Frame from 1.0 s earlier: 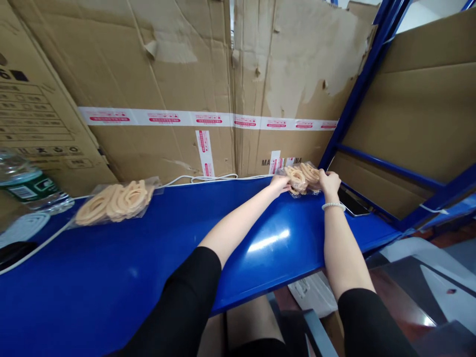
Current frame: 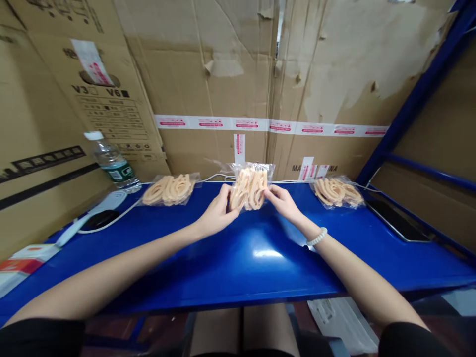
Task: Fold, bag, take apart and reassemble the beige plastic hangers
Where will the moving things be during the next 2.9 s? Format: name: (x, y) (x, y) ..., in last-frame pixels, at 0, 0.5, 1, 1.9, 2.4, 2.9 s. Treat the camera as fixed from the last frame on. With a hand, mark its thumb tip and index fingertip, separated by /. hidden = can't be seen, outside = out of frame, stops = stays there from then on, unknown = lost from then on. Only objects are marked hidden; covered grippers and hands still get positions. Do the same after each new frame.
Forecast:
clear plastic hanger bag: (249, 187) (246, 222) (247, 223) (253, 202) (253, 194) (240, 182)
left hand: (242, 206)/(240, 196) (230, 243)/(244, 227) (224, 216)/(222, 222) (238, 177)/(241, 177) (245, 167)/(247, 162) (232, 154)/(235, 155)
right hand: (265, 191)/(264, 196) (275, 197)/(265, 187) (274, 217)/(270, 219) (276, 213)/(279, 212) (277, 214)/(279, 207) (276, 215)/(277, 201)

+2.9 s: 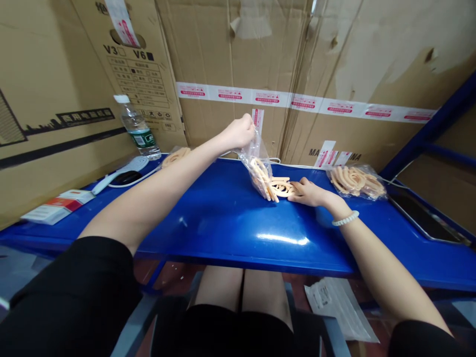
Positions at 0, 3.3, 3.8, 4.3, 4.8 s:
clear plastic hanger bag: (255, 159) (195, 148) stops
beige folding hanger (main body): hidden (289, 196) (279, 176) (281, 178) (284, 180)
bunch of folded beige hangers: (274, 186) (267, 178) (266, 169) stops
left hand: (251, 127)/(253, 129) (257, 189)/(264, 174) (264, 175)/(268, 164) (261, 198)/(271, 183) (254, 189)/(260, 181)
right hand: (288, 198)/(290, 185) (303, 189)/(299, 175) (275, 182)/(278, 169) (283, 184)/(291, 180) (295, 172)/(295, 172)

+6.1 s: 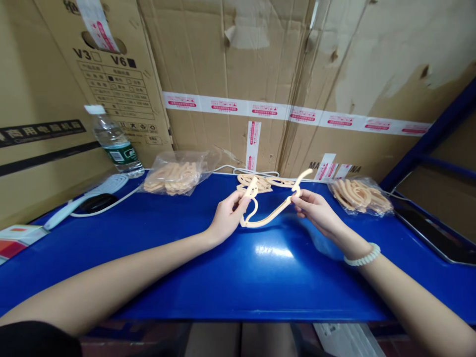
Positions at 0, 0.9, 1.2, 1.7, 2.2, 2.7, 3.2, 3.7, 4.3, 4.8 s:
beige folding hanger (main body): (257, 210) (249, 237) (250, 244) (248, 243) (245, 242) (248, 224) (250, 220) (251, 221) (256, 212) (249, 209)
small beige hanger end piece: (302, 179) (296, 219) (296, 228) (293, 230) (296, 246) (296, 208) (296, 209) (292, 205) stops
curved beige hanger arm: (271, 216) hidden hidden hidden hidden (255, 225) (258, 222) (261, 216) (291, 206) (304, 199)
beige hanger hook: (252, 210) hidden hidden hidden hidden hidden hidden hidden (261, 216) (255, 210)
left hand: (250, 198)/(249, 205) (267, 224)/(263, 224) (266, 224)/(260, 234) (265, 223)/(260, 233) (266, 219)/(259, 233) (257, 205)/(261, 204) (252, 201)/(259, 196) (253, 191)/(260, 199) (262, 205)/(260, 213) (254, 194)/(249, 208)
right hand: (288, 199)/(292, 202) (273, 221)/(267, 219) (277, 225)/(266, 226) (279, 225)/(269, 229) (277, 228)/(271, 232) (298, 211)/(294, 196) (292, 205)/(288, 193) (260, 244)/(258, 243) (270, 223)/(273, 230) (279, 214)/(279, 220)

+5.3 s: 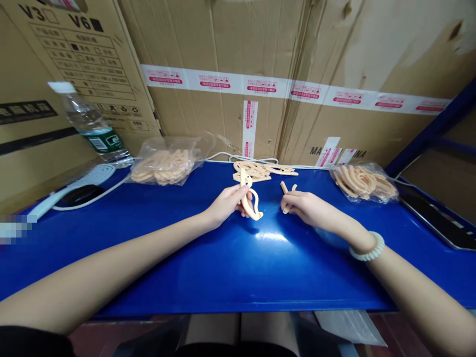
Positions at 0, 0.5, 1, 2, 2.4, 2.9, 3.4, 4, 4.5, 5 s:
beige folding hanger (main body): (248, 198) (248, 200) (249, 199) (255, 205) (254, 197) (254, 201) (253, 210) (254, 212) (239, 214) (234, 214)
curved beige hanger arm: (286, 195) (289, 197) (286, 192) (283, 185) stops
small beige hanger end piece: hidden hidden hidden hidden hidden (293, 211) (289, 231) (286, 231) (311, 189) (304, 192)
beige hanger hook: (256, 201) (256, 202) (256, 201) (262, 214) (266, 223) (257, 227) (253, 229) (248, 231) (241, 226) (249, 214)
left hand: (252, 184)/(250, 198) (252, 185)/(250, 198) (253, 184)/(251, 198) (262, 206)/(263, 192) (257, 197)/(262, 187) (255, 199)/(262, 193) (253, 208)/(255, 207) (256, 209)/(251, 213) (254, 196)/(252, 207) (246, 188)/(249, 193)
right hand: (291, 206)/(286, 213) (301, 205)/(297, 202) (286, 210)/(286, 208) (273, 217)/(263, 211) (274, 212)/(264, 200) (280, 193)/(284, 191) (268, 211)/(268, 217) (268, 211)/(271, 223) (305, 175)/(300, 179) (306, 192)/(298, 196)

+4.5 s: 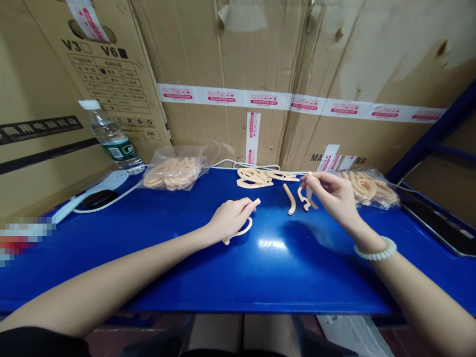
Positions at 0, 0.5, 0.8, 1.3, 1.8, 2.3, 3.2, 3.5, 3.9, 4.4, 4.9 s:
beige folding hanger (main body): (242, 218) (235, 218) (235, 216) (246, 211) (247, 206) (242, 204) (239, 201) (231, 199) (246, 195) (242, 192) (239, 189)
beige hanger hook: (244, 229) (252, 218) (254, 215) (265, 202) (279, 197) (281, 201) (276, 207) (278, 194) (272, 201) (265, 199) (266, 202)
left hand: (256, 201)/(254, 211) (248, 194)/(251, 198) (245, 192)/(248, 196) (253, 194)/(250, 193) (242, 189)/(242, 180) (265, 220)/(264, 218) (259, 220)/(259, 227) (263, 221)/(263, 222) (260, 221)/(262, 222) (256, 215)/(259, 216) (251, 213)/(255, 214)
right hand: (304, 180)/(300, 184) (307, 198)/(299, 201) (311, 198)/(299, 200) (267, 229)/(257, 225) (271, 218)/(267, 215) (267, 223)/(265, 218) (266, 233)/(264, 231) (273, 215)/(268, 214) (275, 212)/(270, 212) (283, 211)/(264, 210) (289, 209)/(286, 209)

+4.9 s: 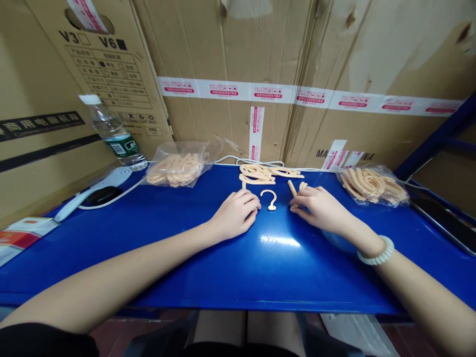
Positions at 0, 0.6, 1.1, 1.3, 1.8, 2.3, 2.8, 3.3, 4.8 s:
beige folding hanger (main body): (244, 186) (243, 187) (244, 188) (243, 188) (243, 187) (251, 207) stops
beige folding hanger: (257, 171) (257, 171) (257, 171) (257, 171) (257, 171) (257, 171) (260, 173) (290, 184) (269, 226)
curved beige hanger arm: (293, 190) (286, 194) (286, 194) (283, 190) (290, 191) stops
small beige hanger end piece: (306, 185) (309, 198) (308, 198) (308, 190) stops
left hand: (255, 210)/(259, 211) (254, 210)/(259, 213) (253, 214)/(258, 216) (253, 214)/(257, 215) (250, 213)/(258, 214) (243, 174)/(250, 170) (257, 180)/(269, 174) (284, 188)/(294, 178) (267, 223)/(267, 218)
right hand: (294, 207)/(291, 207) (313, 207)/(302, 200) (301, 203)/(293, 192) (291, 209)/(285, 205) (293, 204)/(290, 201) (314, 180)/(312, 183) (319, 179)/(317, 182) (300, 186)/(293, 182) (281, 207)/(280, 218)

